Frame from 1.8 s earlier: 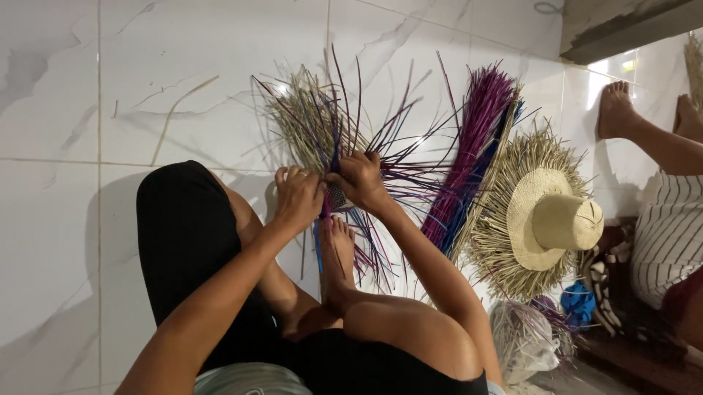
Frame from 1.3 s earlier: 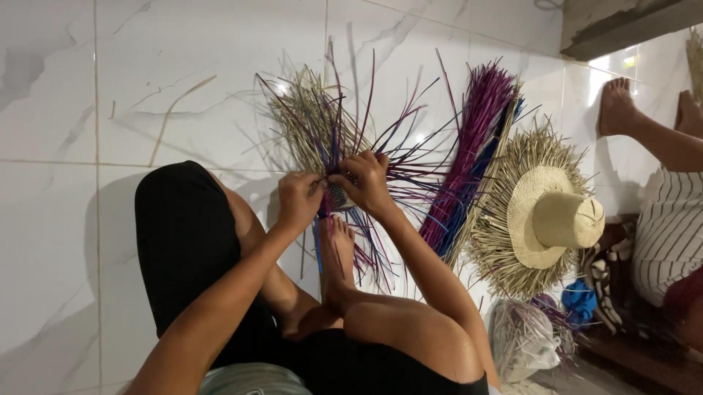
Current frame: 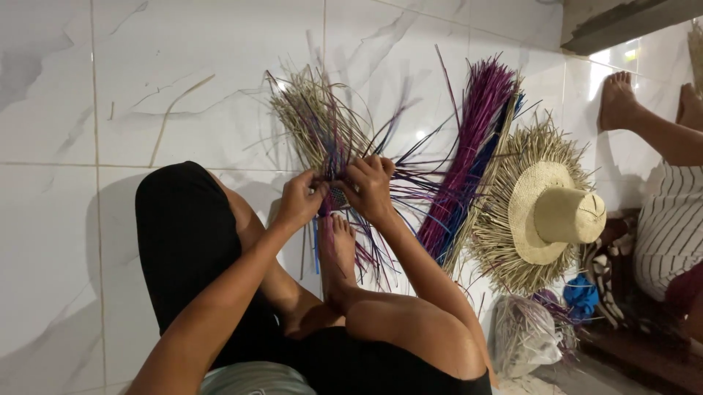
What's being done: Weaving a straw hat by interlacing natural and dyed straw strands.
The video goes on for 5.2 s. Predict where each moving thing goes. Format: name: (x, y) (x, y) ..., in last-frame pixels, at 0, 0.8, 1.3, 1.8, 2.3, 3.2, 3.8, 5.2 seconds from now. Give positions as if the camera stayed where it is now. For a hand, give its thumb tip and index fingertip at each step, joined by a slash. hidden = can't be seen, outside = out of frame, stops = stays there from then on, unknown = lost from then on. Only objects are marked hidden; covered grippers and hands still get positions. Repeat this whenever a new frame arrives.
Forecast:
left hand: (326, 182)/(328, 179) (332, 187)/(330, 185) (332, 188)/(332, 187) (336, 191)/(328, 196) (334, 189)/(330, 193) (332, 185)/(319, 199) (333, 190)/(322, 198) (344, 200)/(336, 204)
right hand: (330, 182)/(345, 181) (342, 193)/(339, 189) (340, 183)/(348, 184) (344, 199)/(338, 199) (341, 183)/(346, 181) (335, 188)/(344, 186) (341, 182)/(342, 180) (340, 195)/(341, 190)

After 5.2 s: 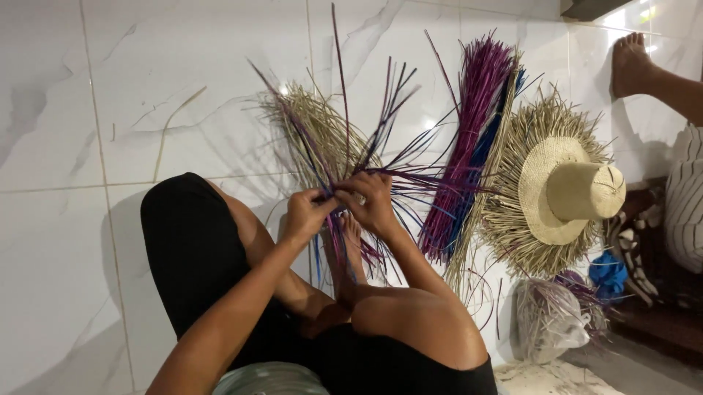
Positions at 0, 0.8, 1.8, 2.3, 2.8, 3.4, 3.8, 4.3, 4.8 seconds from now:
partly woven hat with purple and blue strands: (345, 192) (346, 190) (353, 182) (352, 179) (339, 184) (335, 186) stops
left hand: (341, 198)/(335, 203) (331, 198)/(325, 195) (325, 198)/(315, 195) (319, 196)/(315, 190) (314, 186)/(312, 183) (317, 184)/(312, 183) (317, 184)/(313, 181) (319, 182)/(318, 179) (324, 183)/(321, 177)
right hand: (336, 194)/(336, 189) (334, 192)/(331, 189) (333, 199)/(334, 204) (333, 197)/(333, 199) (329, 188)/(323, 182) (321, 187)/(326, 189) (315, 177)/(330, 174) (324, 190)/(330, 188) (323, 180)/(335, 174)

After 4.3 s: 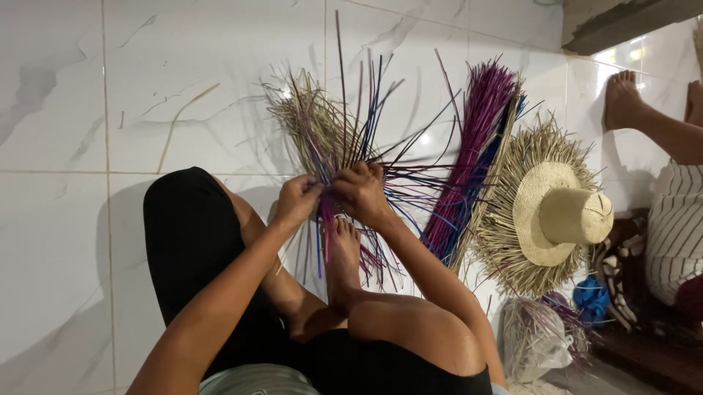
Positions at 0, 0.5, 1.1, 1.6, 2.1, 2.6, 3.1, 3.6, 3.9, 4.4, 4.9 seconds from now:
partly woven hat with purple and blue strands: (339, 192) (337, 192) (339, 195) (342, 195) (346, 190) (345, 199) (344, 198) (359, 191) stops
left hand: (323, 187)/(321, 184) (327, 188)/(325, 182) (327, 188)/(322, 185) (331, 190)/(324, 187) (329, 188)/(324, 195) (330, 189)/(317, 198) (334, 187)/(317, 198) (339, 192)/(331, 200) (340, 199)/(332, 193) (339, 194)/(328, 198) (327, 200)/(321, 190)
right hand: (329, 195)/(335, 193) (328, 185)/(340, 180) (330, 185)/(340, 179) (334, 178)/(339, 176) (338, 197)/(336, 197) (333, 182)/(339, 177) (333, 182)/(341, 177) (342, 215)/(343, 221) (346, 195)/(343, 187) (319, 221)/(324, 220) (347, 202)/(345, 207)

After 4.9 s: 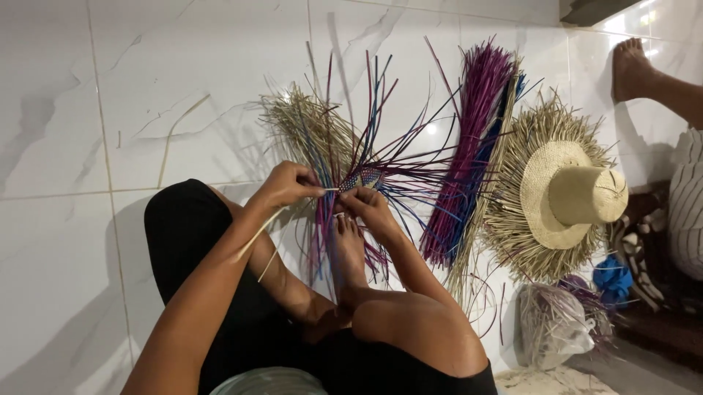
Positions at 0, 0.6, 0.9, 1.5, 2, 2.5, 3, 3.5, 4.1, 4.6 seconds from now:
partly woven hat with purple and blue strands: (355, 184) (352, 182) (340, 188) stops
right hand: (341, 197)/(340, 202) (351, 191)/(344, 194) (326, 195)/(328, 187) (325, 186)/(335, 185) (320, 182)/(331, 176) (333, 183)/(336, 185) (336, 192)/(331, 188) (334, 192)/(333, 194) (328, 183)/(336, 178) (330, 180)/(331, 180)

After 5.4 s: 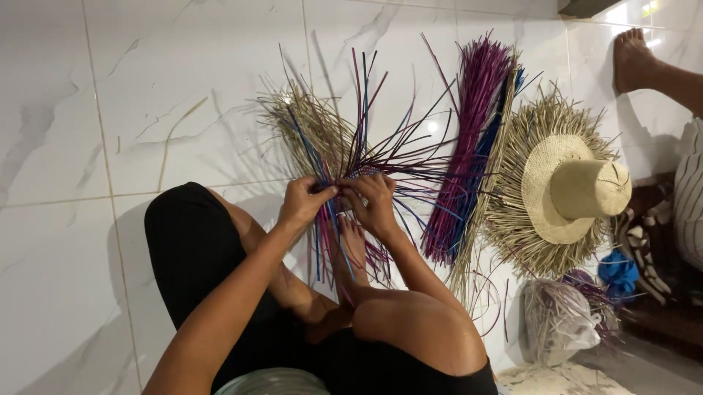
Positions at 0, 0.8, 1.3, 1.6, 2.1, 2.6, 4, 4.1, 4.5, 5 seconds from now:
partly woven hat with purple and blue strands: (350, 184) (360, 183) (358, 183) (356, 184) (355, 183) (343, 189) stops
left hand: (339, 192)/(328, 196) (335, 184)/(321, 198) (325, 198)/(318, 192) (321, 199)/(315, 194) (320, 197)/(321, 191) (318, 193)/(316, 187) (323, 186)/(325, 182) (324, 185)/(324, 181) (326, 186)/(326, 181) (332, 188)/(328, 185)
right hand: (345, 192)/(340, 186) (322, 221)/(317, 213) (343, 198)/(342, 201) (341, 198)/(342, 203) (342, 198)/(342, 203) (327, 196)/(325, 186) (327, 183)/(336, 177) (329, 190)/(336, 186) (331, 176)/(334, 174) (332, 182)/(336, 183)

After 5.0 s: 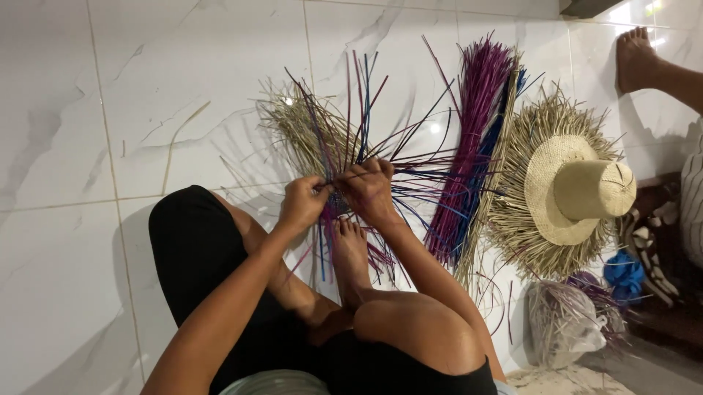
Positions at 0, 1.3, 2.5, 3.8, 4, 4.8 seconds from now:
partly woven hat with purple and blue strands: (343, 193) (348, 192) (363, 184) (361, 194) (363, 199) (366, 202)
bunch of short natural straw: (310, 132) (310, 132) (310, 132) (321, 143) (348, 139) (357, 152)
left hand: (333, 189)/(329, 186) (330, 187)/(325, 189) (343, 184)/(324, 197) (320, 161)/(327, 192) (307, 160)/(307, 157) (347, 205)/(336, 220)
right hand: (333, 183)/(338, 185) (336, 180)/(342, 177) (343, 210)/(347, 192) (341, 231)/(344, 233) (341, 232)/(342, 232) (386, 287)/(387, 285)

